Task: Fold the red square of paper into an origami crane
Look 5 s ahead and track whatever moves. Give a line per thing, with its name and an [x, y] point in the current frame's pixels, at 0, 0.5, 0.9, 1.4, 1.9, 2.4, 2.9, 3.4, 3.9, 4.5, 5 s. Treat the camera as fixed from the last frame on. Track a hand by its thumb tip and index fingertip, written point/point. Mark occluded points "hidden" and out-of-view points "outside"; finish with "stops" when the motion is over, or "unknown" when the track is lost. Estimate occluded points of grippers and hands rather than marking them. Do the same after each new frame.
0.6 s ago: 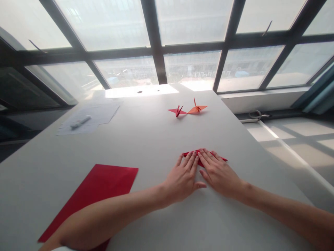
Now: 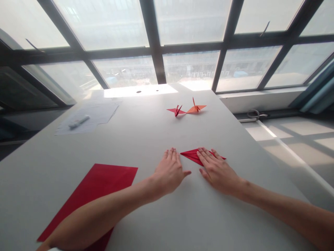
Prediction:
folded red origami paper: [197, 156] [197, 156] [199, 157] [202, 156] [202, 155] [199, 155] [199, 147] [200, 154] [199, 152] stops
left hand: [191, 170]/[180, 152] [195, 174]/[185, 152] [203, 174]/[199, 151] unknown
right hand: [201, 169]/[196, 152] [200, 169]/[196, 152] [198, 171]/[196, 152] [207, 158]/[208, 142] [207, 153]/[206, 146] [201, 159]/[200, 149] [209, 152]/[205, 154] [207, 162]/[202, 163] [206, 155]/[208, 160] stops

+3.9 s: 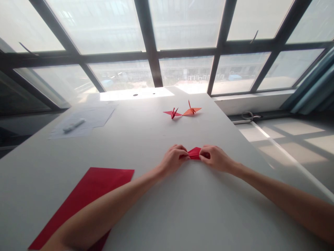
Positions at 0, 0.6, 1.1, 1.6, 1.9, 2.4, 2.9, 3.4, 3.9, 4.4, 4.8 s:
flat red paper sheet: [87, 202] [87, 202] [87, 202] [87, 202] [87, 202] [87, 202] [87, 202] [87, 202] [87, 202] [87, 196] [76, 195]
left hand: [190, 156]/[191, 158] [184, 152]/[187, 153] [186, 156]/[186, 156] [185, 156]/[186, 157] [186, 156]/[186, 158] [189, 155]/[185, 158] [199, 173]/[203, 155] [198, 172]/[203, 156] [198, 172]/[203, 156] [196, 180]/[201, 155] [172, 173]/[176, 153]
right hand: [202, 156]/[204, 161] [202, 156]/[203, 159] [201, 156]/[202, 158] [201, 154]/[202, 156] [201, 154]/[202, 156] [203, 155]/[201, 156] [202, 155]/[201, 156] [209, 163]/[198, 158] [210, 163]/[203, 151] [200, 174]/[196, 153] unknown

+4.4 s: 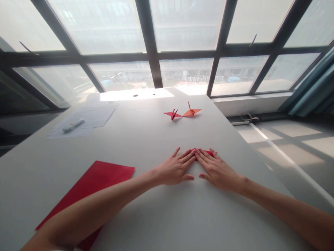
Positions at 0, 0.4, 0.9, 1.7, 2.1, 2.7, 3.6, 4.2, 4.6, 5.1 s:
folded red origami paper: [197, 152] [195, 154] [192, 155] [198, 159] [196, 159] [196, 160] [196, 160] [194, 159] [195, 161] [198, 160]
flat red paper sheet: [88, 196] [76, 195] [72, 200] stops
left hand: [196, 180]/[200, 156] [171, 173]/[175, 154] [182, 175]/[184, 156] [196, 179]/[199, 158] [197, 179]/[196, 157] [197, 181]/[194, 159] [197, 179]/[193, 156] [188, 159]/[193, 156] [187, 161]/[190, 160] [198, 176]/[200, 158]

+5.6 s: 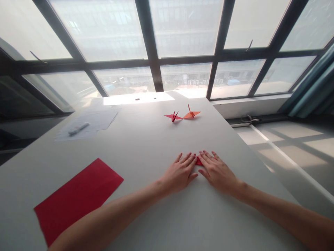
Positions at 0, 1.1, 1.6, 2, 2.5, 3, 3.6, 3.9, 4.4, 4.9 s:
left hand: [198, 175]/[200, 158] [181, 177]/[179, 159] [190, 177]/[188, 158] [198, 175]/[198, 157] [200, 178]/[197, 157] [198, 176]/[196, 156] [191, 178]/[180, 157] [196, 173]/[195, 154] unknown

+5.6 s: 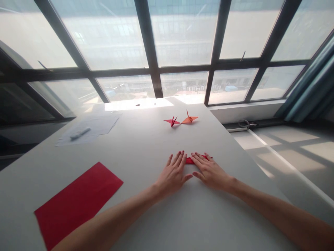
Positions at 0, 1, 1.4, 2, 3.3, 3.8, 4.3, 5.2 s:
folded red origami paper: [191, 160] [194, 158] [195, 160] [192, 157] [182, 147] [182, 154] [184, 149] [186, 149]
left hand: [192, 176]/[187, 156] [193, 179]/[189, 157] [193, 178]/[189, 157] [190, 170]/[185, 150] [181, 152]/[181, 152] [181, 152]/[182, 153] [182, 154]/[179, 151] [182, 155]/[182, 155]

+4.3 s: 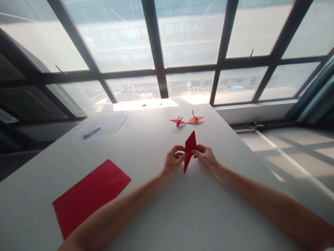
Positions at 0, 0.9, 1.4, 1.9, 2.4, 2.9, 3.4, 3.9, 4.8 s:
left hand: [188, 154]/[185, 150] [189, 154]/[189, 154] [189, 156]/[192, 152] [186, 156]/[189, 153] [183, 155]/[187, 155] [186, 152]/[181, 150] [189, 153]/[188, 150] [188, 153]/[186, 144] [188, 153]/[185, 149]
right hand: [192, 150]/[190, 149] [190, 152]/[189, 151] [191, 150]/[190, 148] [191, 150]/[189, 151] [189, 153]/[188, 154] stops

